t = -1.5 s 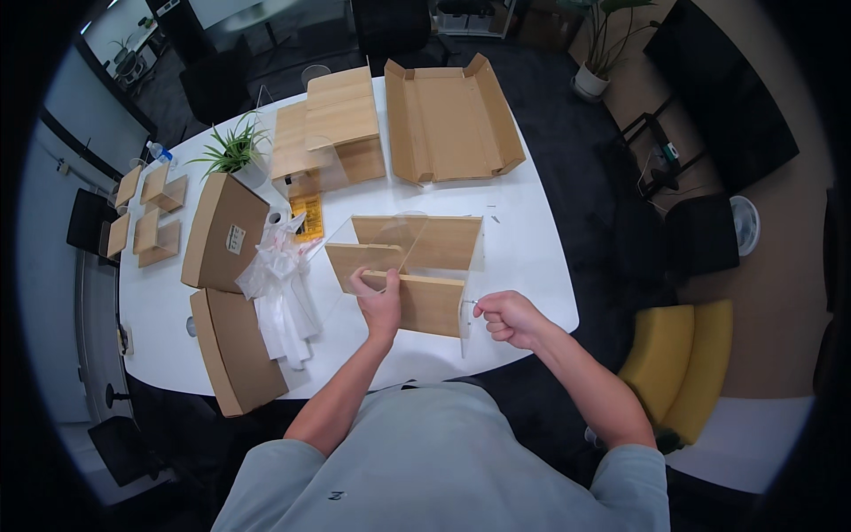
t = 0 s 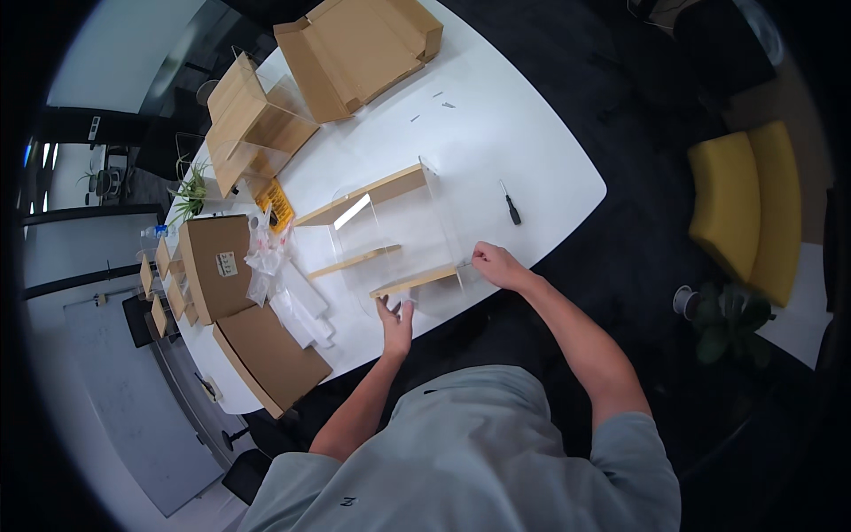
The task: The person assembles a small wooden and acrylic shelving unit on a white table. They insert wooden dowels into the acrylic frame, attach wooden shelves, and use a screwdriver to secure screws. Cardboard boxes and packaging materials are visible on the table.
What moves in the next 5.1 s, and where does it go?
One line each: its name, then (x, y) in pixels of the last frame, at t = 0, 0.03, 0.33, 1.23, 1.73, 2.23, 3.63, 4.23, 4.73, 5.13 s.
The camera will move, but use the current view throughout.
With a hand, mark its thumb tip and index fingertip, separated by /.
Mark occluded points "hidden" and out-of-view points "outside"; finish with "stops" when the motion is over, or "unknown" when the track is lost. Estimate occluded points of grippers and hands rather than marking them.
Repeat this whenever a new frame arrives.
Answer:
small metal screwdriver: (469, 261) (468, 262) (466, 272) (473, 267) (464, 279) stops
left hand: (411, 305)/(380, 294) (415, 309)/(388, 297) (444, 297)/(437, 271) (447, 254)/(425, 220) (443, 259)/(431, 229) (444, 259)/(431, 227) (429, 275)/(444, 241) (428, 276)/(443, 242) (431, 276)/(444, 243) (437, 288)/(443, 242)
right hand: (473, 259)/(475, 261) (473, 260)/(475, 262) (471, 269)/(474, 268) (475, 268)/(478, 272) (469, 280)/(470, 278) (476, 284)/(471, 282) (472, 273)/(471, 282) (473, 281)/(470, 278) (466, 279)/(465, 289) (470, 280)/(469, 279)

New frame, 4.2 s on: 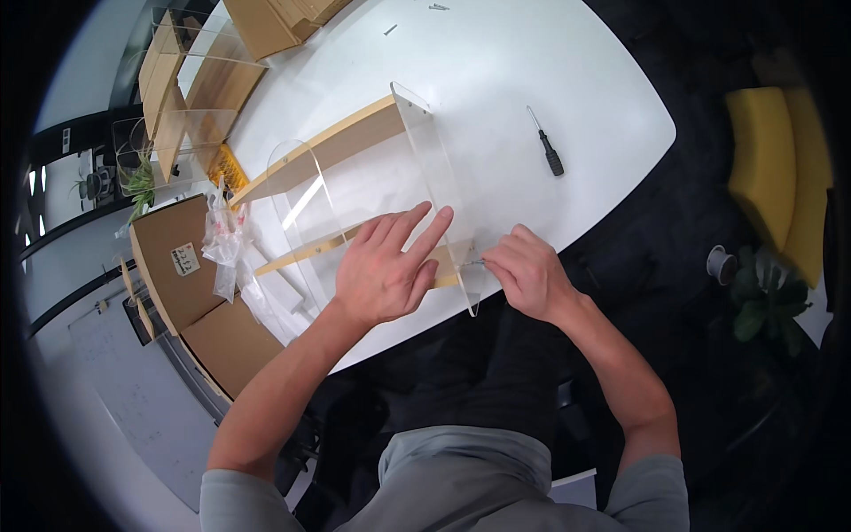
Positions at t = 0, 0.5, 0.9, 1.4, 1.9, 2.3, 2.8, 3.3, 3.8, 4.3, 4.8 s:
left hand: (425, 263)/(446, 209) (429, 262)/(446, 210) (440, 279)/(445, 209) (443, 280)/(447, 210) (438, 277)/(447, 210) (436, 277)/(445, 208) (435, 276)/(445, 209) (439, 277)/(447, 209) (446, 281)/(449, 209) stops
right hand: (495, 264)/(491, 260) (484, 260)/(482, 275) (491, 263)/(489, 261) (484, 265)/(487, 266) (495, 257)/(495, 259) (483, 264)/(484, 261) (493, 263)/(490, 261) (479, 264)/(481, 277) (496, 260)/(499, 262) stops

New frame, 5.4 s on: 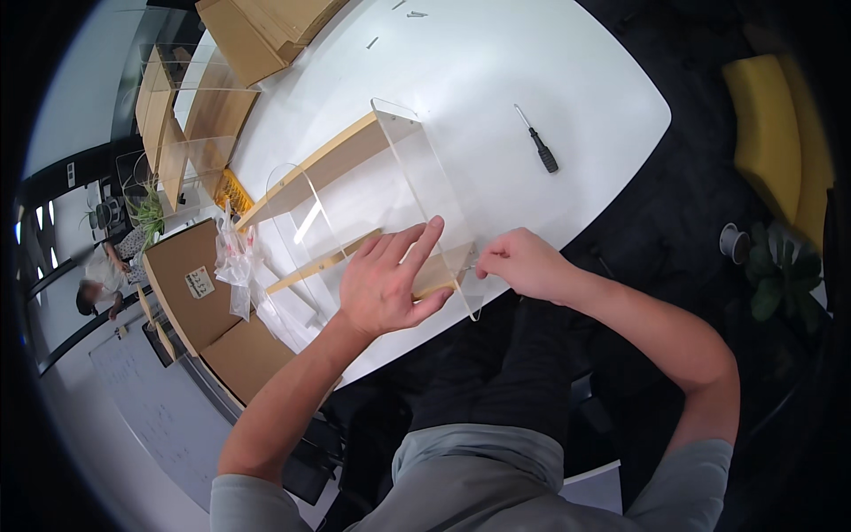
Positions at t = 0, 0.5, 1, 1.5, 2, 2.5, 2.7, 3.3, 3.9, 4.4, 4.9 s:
small metal screwdriver: (476, 269) (476, 265) (475, 266) (475, 268) (490, 251) (479, 266) (477, 267) (479, 268) (476, 267) (473, 268) (493, 256)
right hand: (483, 263)/(485, 273) (493, 266)/(499, 268) (499, 265)/(505, 267) (484, 271)/(484, 279) (497, 254)/(490, 270) (502, 267)/(502, 268) (501, 266)/(503, 269) (501, 268)/(498, 267) (499, 265)/(493, 263) (481, 269)/(482, 275) (499, 258)/(503, 266)

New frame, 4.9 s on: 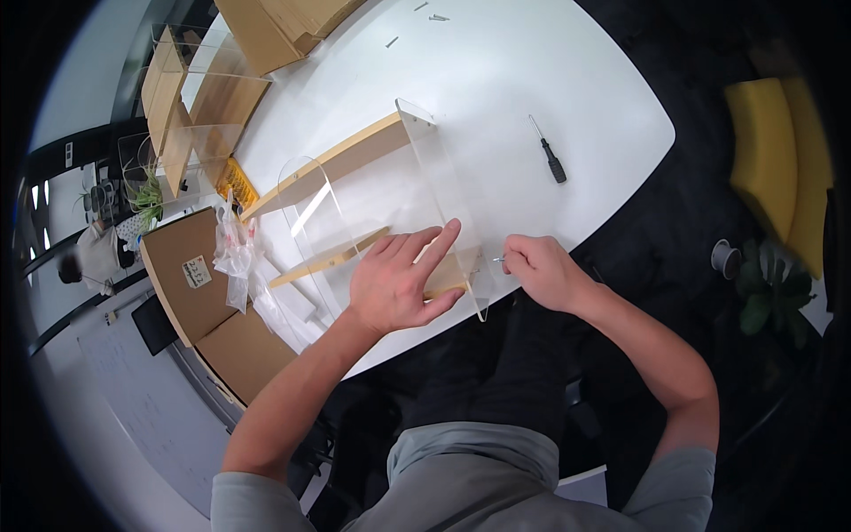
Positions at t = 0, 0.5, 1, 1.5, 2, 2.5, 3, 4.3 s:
small metal screwdriver: (499, 259) (482, 269) (483, 268) (480, 270) (475, 268) (491, 266) stops
right hand: (505, 262)/(508, 269) (505, 271)/(509, 274) (506, 269)/(508, 270) (497, 272)/(496, 269) (481, 266)/(481, 273) (486, 263)/(486, 269) (492, 267)/(496, 273) (503, 267)/(506, 266)

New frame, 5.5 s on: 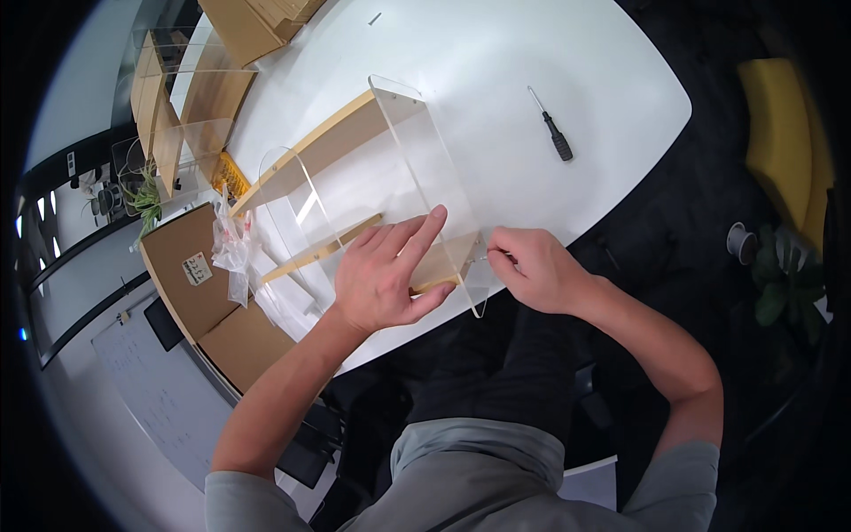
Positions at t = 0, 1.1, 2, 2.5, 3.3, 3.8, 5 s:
left hand: (446, 283)/(444, 208) (447, 284)/(443, 209) (445, 286)/(439, 207) (446, 286)/(442, 208) (446, 287)/(443, 209) (442, 287)/(439, 207) (474, 262)/(473, 258)
right hand: (494, 257)/(499, 261) (499, 256)/(499, 254) (490, 250)/(494, 256) (494, 260)/(497, 260) (486, 264)/(489, 264) (479, 256)/(482, 258) (533, 257)/(510, 244)

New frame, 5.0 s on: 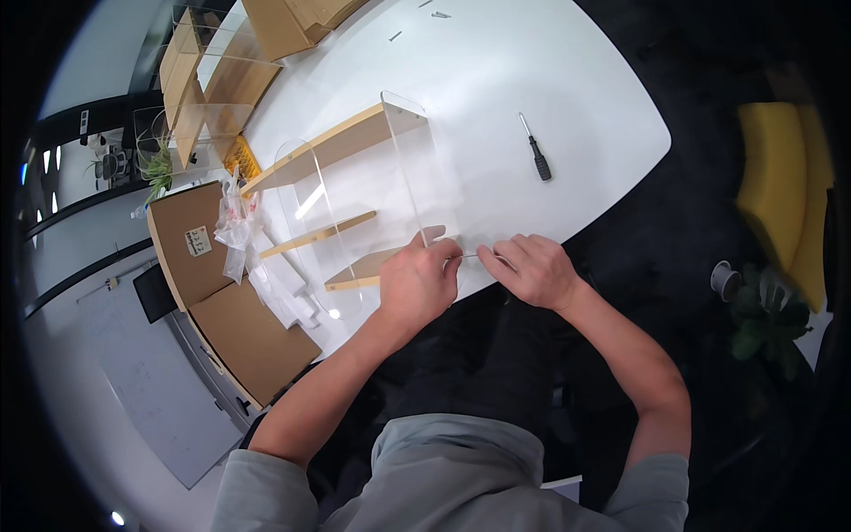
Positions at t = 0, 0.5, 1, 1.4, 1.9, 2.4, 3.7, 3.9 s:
small metal screwdriver: (479, 255) (477, 252) (478, 255) (476, 257) (471, 257) (469, 260) (440, 281) (441, 279)
left hand: (454, 260)/(453, 257) (452, 260)/(451, 257) (456, 262)/(453, 259) (453, 261)/(452, 259) (453, 262)/(452, 260) (453, 263)/(452, 260) (424, 264)/(410, 220) (421, 260)/(412, 221)
right hand: (507, 262)/(487, 247) (486, 251)/(498, 257) (484, 259)/(487, 274) (485, 268)/(495, 258) (471, 246)/(485, 263) (490, 258)/(483, 245) (451, 281)/(463, 275) (446, 280)/(462, 278)

